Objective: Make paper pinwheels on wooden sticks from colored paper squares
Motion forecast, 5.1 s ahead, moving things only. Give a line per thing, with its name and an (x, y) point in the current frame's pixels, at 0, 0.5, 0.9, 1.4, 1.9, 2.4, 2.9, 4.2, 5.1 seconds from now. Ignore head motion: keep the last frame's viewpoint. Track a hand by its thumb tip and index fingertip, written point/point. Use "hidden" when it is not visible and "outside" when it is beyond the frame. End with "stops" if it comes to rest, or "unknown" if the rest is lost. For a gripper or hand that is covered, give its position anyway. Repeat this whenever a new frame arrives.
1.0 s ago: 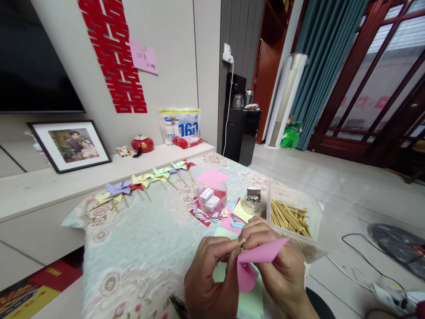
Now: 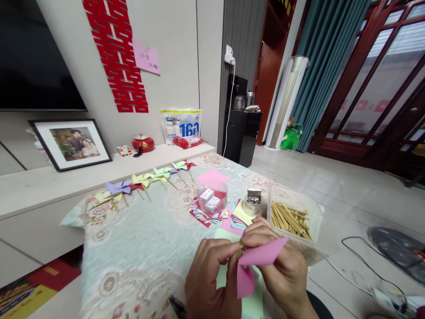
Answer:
pink paper pinwheel on wooden stick: (252, 261) (256, 260) (255, 257) (250, 253) (238, 240) (232, 240) (225, 235) (209, 228) (205, 220)
left hand: (234, 256)/(243, 250) (234, 256)/(243, 251) (234, 257)/(244, 251) (235, 255)/(246, 251) (249, 255)/(248, 238) (238, 238)/(232, 248) (231, 235)/(224, 251) (215, 230)/(212, 234) (205, 224)/(204, 231)
right hand: (248, 248)/(241, 246) (252, 244)/(244, 246) (253, 240)/(245, 245) (250, 242)/(245, 245) (243, 239)/(245, 242) (237, 241)/(237, 234) (242, 233)/(231, 225) (223, 243)/(215, 234) (211, 264)/(217, 269)

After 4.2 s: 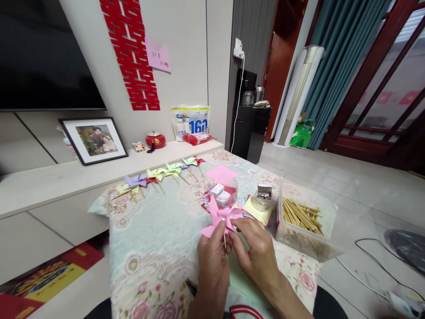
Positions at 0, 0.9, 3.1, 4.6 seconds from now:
pink paper pinwheel on wooden stick: (222, 219) (218, 211) (230, 219) (200, 206)
left hand: (229, 220)/(226, 224) (219, 215)/(217, 222) (226, 226)/(225, 227) (220, 219)/(224, 224)
right hand: (236, 233)/(229, 224) (224, 252)/(230, 257) unknown

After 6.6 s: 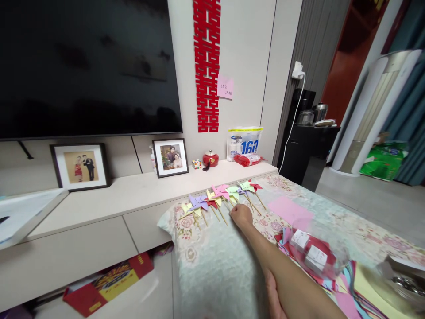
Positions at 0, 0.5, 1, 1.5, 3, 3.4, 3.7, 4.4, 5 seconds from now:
right hand: (230, 212)/(233, 210) (231, 210)/(233, 210) (221, 248)/(218, 245) unknown

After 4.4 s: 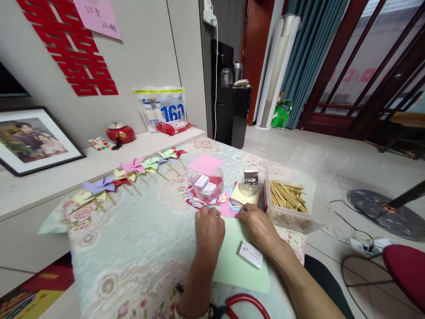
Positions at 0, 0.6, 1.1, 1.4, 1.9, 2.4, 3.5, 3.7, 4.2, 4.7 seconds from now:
left hand: (216, 218)/(219, 214) (214, 218)/(219, 214) (210, 218)/(217, 212) (211, 219)/(220, 210) (232, 213)/(235, 203) (232, 213)/(234, 209) (236, 218)/(235, 212) (237, 218)/(236, 209) (238, 218)/(237, 210) (235, 220)/(237, 216)
right hand: (247, 219)/(238, 223) (242, 222)/(238, 225) (244, 219)/(235, 215) (250, 219)/(236, 209) (245, 220)/(236, 209) (251, 220)/(241, 218) (239, 157)/(244, 165) (233, 173)/(241, 178) (228, 176)/(233, 185) (238, 187)/(230, 187)

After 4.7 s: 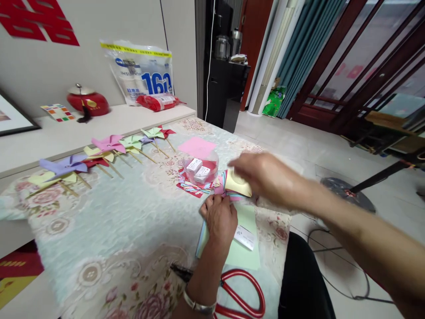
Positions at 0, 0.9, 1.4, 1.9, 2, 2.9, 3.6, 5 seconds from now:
pink paper squares with diagonal cuts: (232, 197) (232, 197) (232, 197) (236, 197) (236, 197) (236, 196) (247, 194) (223, 202)
left hand: (229, 205)/(230, 200) (226, 204)/(228, 198) (226, 205)/(228, 198) (227, 206)/(229, 200) (229, 206)/(230, 200) (227, 202)/(228, 196) (209, 188)/(208, 191) (220, 193)/(214, 181)
right hand: (239, 173)/(229, 173) (241, 204)/(235, 204) (242, 205)/(236, 203) (241, 204)/(236, 195) (241, 204)/(236, 195) (241, 204)/(237, 191) (241, 204)/(238, 206) (233, 178)/(231, 164)

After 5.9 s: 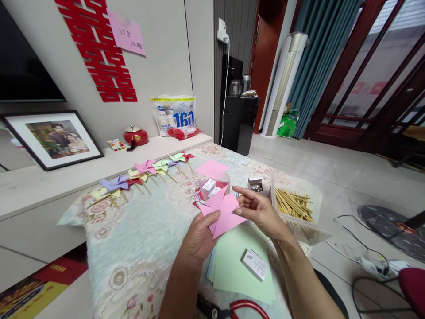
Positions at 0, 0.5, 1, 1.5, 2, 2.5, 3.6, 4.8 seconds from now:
pink paper squares with diagonal cuts: (223, 213) (221, 209) (222, 210) (225, 208) (225, 205) (226, 202) (227, 199) (217, 203)
left hand: (223, 210)/(225, 199) (223, 208)/(221, 199) (226, 211)/(226, 203) (215, 201)/(225, 201) (227, 215)/(224, 207) (227, 216)/(222, 213) (223, 213)/(218, 207) (225, 204)/(216, 194)
right hand: (235, 211)/(232, 189) (235, 210)/(231, 195) (234, 207)/(236, 211) (236, 202)/(239, 208) (235, 202)/(237, 206) (238, 200)/(239, 204) (238, 198)/(238, 201) (234, 199)/(232, 202)

